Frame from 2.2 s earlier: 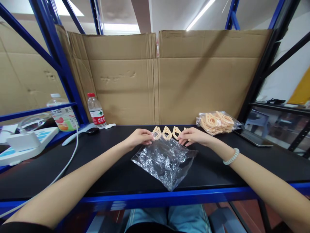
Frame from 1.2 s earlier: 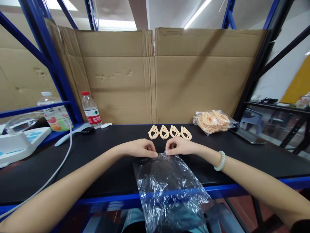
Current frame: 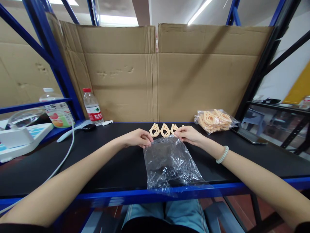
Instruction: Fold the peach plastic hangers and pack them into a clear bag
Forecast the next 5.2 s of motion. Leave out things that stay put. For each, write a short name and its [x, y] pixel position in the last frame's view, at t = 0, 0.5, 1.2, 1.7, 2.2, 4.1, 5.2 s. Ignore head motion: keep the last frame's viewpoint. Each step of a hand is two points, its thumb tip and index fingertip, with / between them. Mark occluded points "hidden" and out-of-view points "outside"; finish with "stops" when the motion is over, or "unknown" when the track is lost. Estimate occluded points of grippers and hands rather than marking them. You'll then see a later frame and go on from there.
clear plastic bag: [170, 162] [164, 154] [171, 160] [171, 158] [170, 157] [169, 155] [172, 155]
folded peach plastic hanger: [185, 127] [185, 127] [185, 127] [187, 132] hidden [194, 171] [180, 177]
left hand: [153, 145]/[153, 143] [148, 134]/[148, 133] [173, 184]/[179, 159] [173, 180]/[178, 159] [169, 173]/[170, 155] [158, 172]/[165, 173] [159, 175]/[166, 160]
right hand: [173, 135]/[176, 135] [185, 123]/[185, 123] [181, 172]/[184, 160] [193, 128]/[183, 124] unknown

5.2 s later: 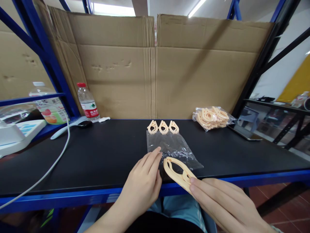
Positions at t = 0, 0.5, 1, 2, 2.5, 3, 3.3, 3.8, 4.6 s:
folded peach plastic hanger: [182, 175] [184, 173] [182, 177] [179, 146] stops
left hand: [157, 171]/[164, 157] [158, 172]/[163, 167] [156, 172]/[164, 156] [162, 171]/[169, 154] [165, 171]/[171, 155] [167, 172]/[170, 156] stops
right hand: [213, 212]/[190, 192] [209, 203]/[194, 189] [210, 210]/[192, 193] [189, 155]/[183, 152] [188, 151]/[186, 155] [188, 169]/[180, 158] [180, 172]/[180, 159] [181, 171]/[180, 161] [180, 172]/[179, 158]

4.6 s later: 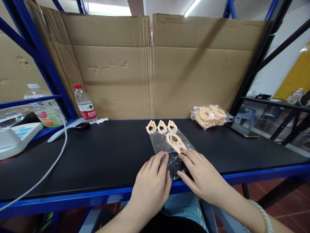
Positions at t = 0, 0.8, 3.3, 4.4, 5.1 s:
folded peach plastic hanger: [172, 127] [172, 127] [196, 168] [157, 143] [156, 143]
left hand: [167, 171]/[170, 156] [167, 171]/[170, 157] [163, 174]/[167, 157] [160, 173]/[164, 153] [161, 173]/[164, 153]
right hand: [179, 171]/[178, 157] [179, 170]/[180, 154] outside/[216, 210] [164, 165]/[159, 158] [172, 149]/[168, 152]

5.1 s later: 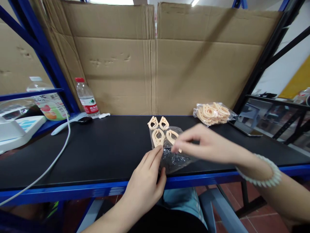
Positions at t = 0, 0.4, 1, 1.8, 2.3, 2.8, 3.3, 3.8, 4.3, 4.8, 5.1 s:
clear plastic bag: [172, 150] [174, 149] [174, 148] [175, 149] [178, 151] [180, 155] [179, 152] [178, 152] [176, 152] stops
folded peach plastic hanger: [164, 124] [164, 125] [175, 125] [187, 131] [207, 149] [223, 151] [196, 177] [184, 158] [179, 142] [181, 138] [179, 138]
left hand: [163, 168]/[166, 149] [162, 169]/[165, 150] [163, 169]/[166, 151] [163, 169]/[166, 151] [164, 175]/[169, 155] [167, 182]/[171, 165] [168, 177]/[174, 158] [167, 172]/[173, 150] [167, 174]/[174, 153] [171, 174]/[174, 156] [170, 175]/[174, 156]
right hand: [175, 145]/[170, 148] [166, 121]/[159, 120] [183, 124]/[178, 123] [201, 140]/[189, 137] [224, 175]/[213, 158] [242, 173]/[235, 165] [228, 225]/[213, 204] [209, 195]/[191, 182] [191, 159]/[183, 153] [192, 152]/[185, 150] [192, 154]/[184, 148]

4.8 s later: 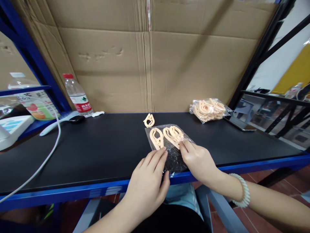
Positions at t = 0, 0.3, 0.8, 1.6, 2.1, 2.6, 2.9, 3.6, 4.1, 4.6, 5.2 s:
clear plastic bag: [170, 148] [170, 148] [170, 149] [173, 147] [174, 150] [175, 150] [176, 148] [179, 147] [177, 148] [166, 151] [164, 152]
folded peach plastic hanger: [177, 135] [175, 135] [174, 136] [174, 136] [172, 139] [172, 138] [173, 137] [174, 137] [165, 142] stops
left hand: [166, 172]/[170, 153] [166, 172]/[170, 153] [168, 174]/[170, 153] [161, 130]/[161, 131] [160, 129]/[160, 129] [159, 129]/[160, 129] [159, 129]/[160, 130] [159, 129]/[160, 130] [156, 136]/[155, 136] [148, 148]/[149, 146] [157, 175]/[164, 167]
right hand: [188, 149]/[181, 147] [188, 150]/[180, 145] [184, 144]/[172, 126] [180, 134]/[173, 131] [170, 139]/[164, 142] [168, 139]/[165, 141] [168, 138]/[167, 142] [169, 139]/[163, 141] [178, 131]/[177, 134] [161, 117]/[150, 115] [164, 122]/[157, 121]

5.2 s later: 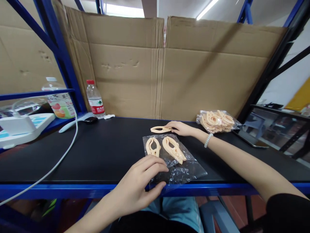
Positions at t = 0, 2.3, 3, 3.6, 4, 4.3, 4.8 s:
folded peach plastic hanger: [161, 129] hidden [164, 145] [157, 144] [156, 147] stops
left hand: [164, 181]/[172, 174] [151, 179]/[161, 161] [153, 179]/[163, 161] [152, 179]/[161, 159] [152, 180]/[160, 160] [139, 185]/[148, 175] [145, 177]/[146, 179]

